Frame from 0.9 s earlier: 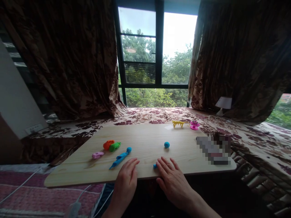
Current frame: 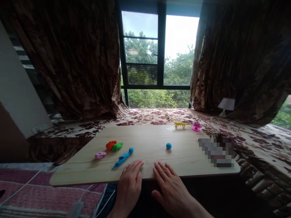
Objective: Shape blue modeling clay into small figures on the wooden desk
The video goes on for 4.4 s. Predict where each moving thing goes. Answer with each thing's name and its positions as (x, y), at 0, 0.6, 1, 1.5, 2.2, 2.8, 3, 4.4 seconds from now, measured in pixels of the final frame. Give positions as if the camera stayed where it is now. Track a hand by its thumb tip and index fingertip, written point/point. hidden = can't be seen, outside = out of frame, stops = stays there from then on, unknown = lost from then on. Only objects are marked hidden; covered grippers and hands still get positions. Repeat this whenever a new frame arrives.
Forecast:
blue clay roll: (157, 167) (161, 167) (164, 168) (163, 167) (159, 167) (158, 172) (158, 174) (159, 180)
left hand: (139, 173)/(144, 163) (139, 173)/(144, 165) (139, 173)/(144, 164) (142, 168)/(145, 160) (153, 169)/(155, 166) (154, 178)/(155, 168) (157, 179)/(158, 172) unknown
right hand: (154, 190)/(152, 168) (153, 178)/(151, 162) (154, 191)/(150, 169) (154, 185)/(149, 168) (167, 168)/(162, 162) (168, 174)/(162, 166) (170, 178)/(166, 162) (164, 175)/(155, 171)

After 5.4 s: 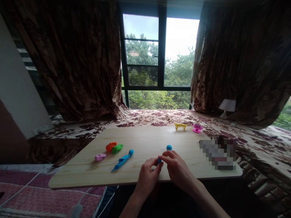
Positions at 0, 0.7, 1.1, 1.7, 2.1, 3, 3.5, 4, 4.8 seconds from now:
right hand: (171, 165)/(157, 156) (170, 167)/(156, 156) (170, 167)/(156, 155) (173, 163)/(163, 149) (167, 161)/(164, 157) (161, 163)/(158, 157) (163, 163)/(156, 161) (168, 165)/(155, 159) (169, 169)/(155, 159)

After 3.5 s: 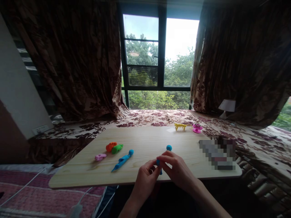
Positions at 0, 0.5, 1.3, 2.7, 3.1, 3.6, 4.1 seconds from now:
right hand: (163, 163)/(156, 161) (168, 165)/(155, 159) (169, 169)/(155, 159) (169, 172)/(155, 157) (170, 170)/(156, 156) (170, 170)/(155, 158) (165, 168)/(161, 163)

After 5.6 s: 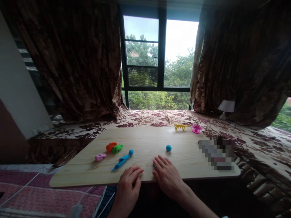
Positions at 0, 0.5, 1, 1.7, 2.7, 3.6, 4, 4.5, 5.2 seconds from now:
blue clay roll: hidden (153, 165) (153, 163) (158, 162) (157, 172) (159, 161) (160, 163) (160, 165) (159, 165)
left hand: (139, 176)/(144, 170) (140, 173)/(143, 169) (139, 168)/(142, 163) (153, 166)/(155, 159) (148, 168)/(150, 166) (147, 168)/(149, 163) (160, 164)/(162, 158) (161, 164)/(161, 159) (160, 162)/(163, 157)
right hand: (155, 173)/(153, 162) (153, 172)/(151, 160) (152, 169)/(151, 158) (166, 156)/(161, 151) (161, 182)/(156, 168) (163, 165)/(159, 162) (161, 169)/(157, 165) (172, 168)/(160, 156) (174, 171)/(159, 156)

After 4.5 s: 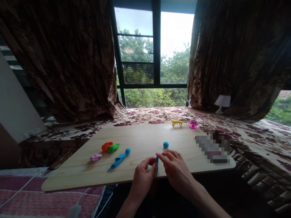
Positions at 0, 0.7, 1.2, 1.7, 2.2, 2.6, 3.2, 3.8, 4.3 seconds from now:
blue clay roll: (157, 163) (156, 164) (157, 166) (156, 160) (159, 162) (161, 165) (161, 166) (159, 170) (158, 172)
left hand: (158, 162)/(158, 156) (157, 161)/(160, 154) (157, 161)/(160, 156) (156, 161)/(159, 156) (155, 165)/(155, 158) (153, 166)/(155, 161) (157, 169)/(156, 163) (159, 173)/(160, 166) (158, 174)/(160, 168)
right hand: (169, 166)/(157, 154) (171, 168)/(155, 154) (168, 167)/(154, 155) (170, 167)/(156, 153) (165, 163)/(162, 161) (166, 168)/(163, 162) (165, 172)/(163, 160) (166, 174)/(162, 165) (166, 175)/(161, 165)

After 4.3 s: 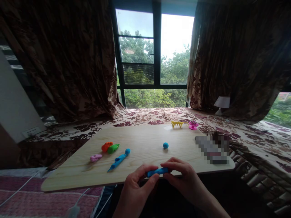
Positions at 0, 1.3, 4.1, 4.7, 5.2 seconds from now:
blue clay roll: (158, 172) (161, 169) hidden (179, 149) (158, 156)
left hand: (158, 175)/(160, 168) (154, 174)/(154, 166) unknown

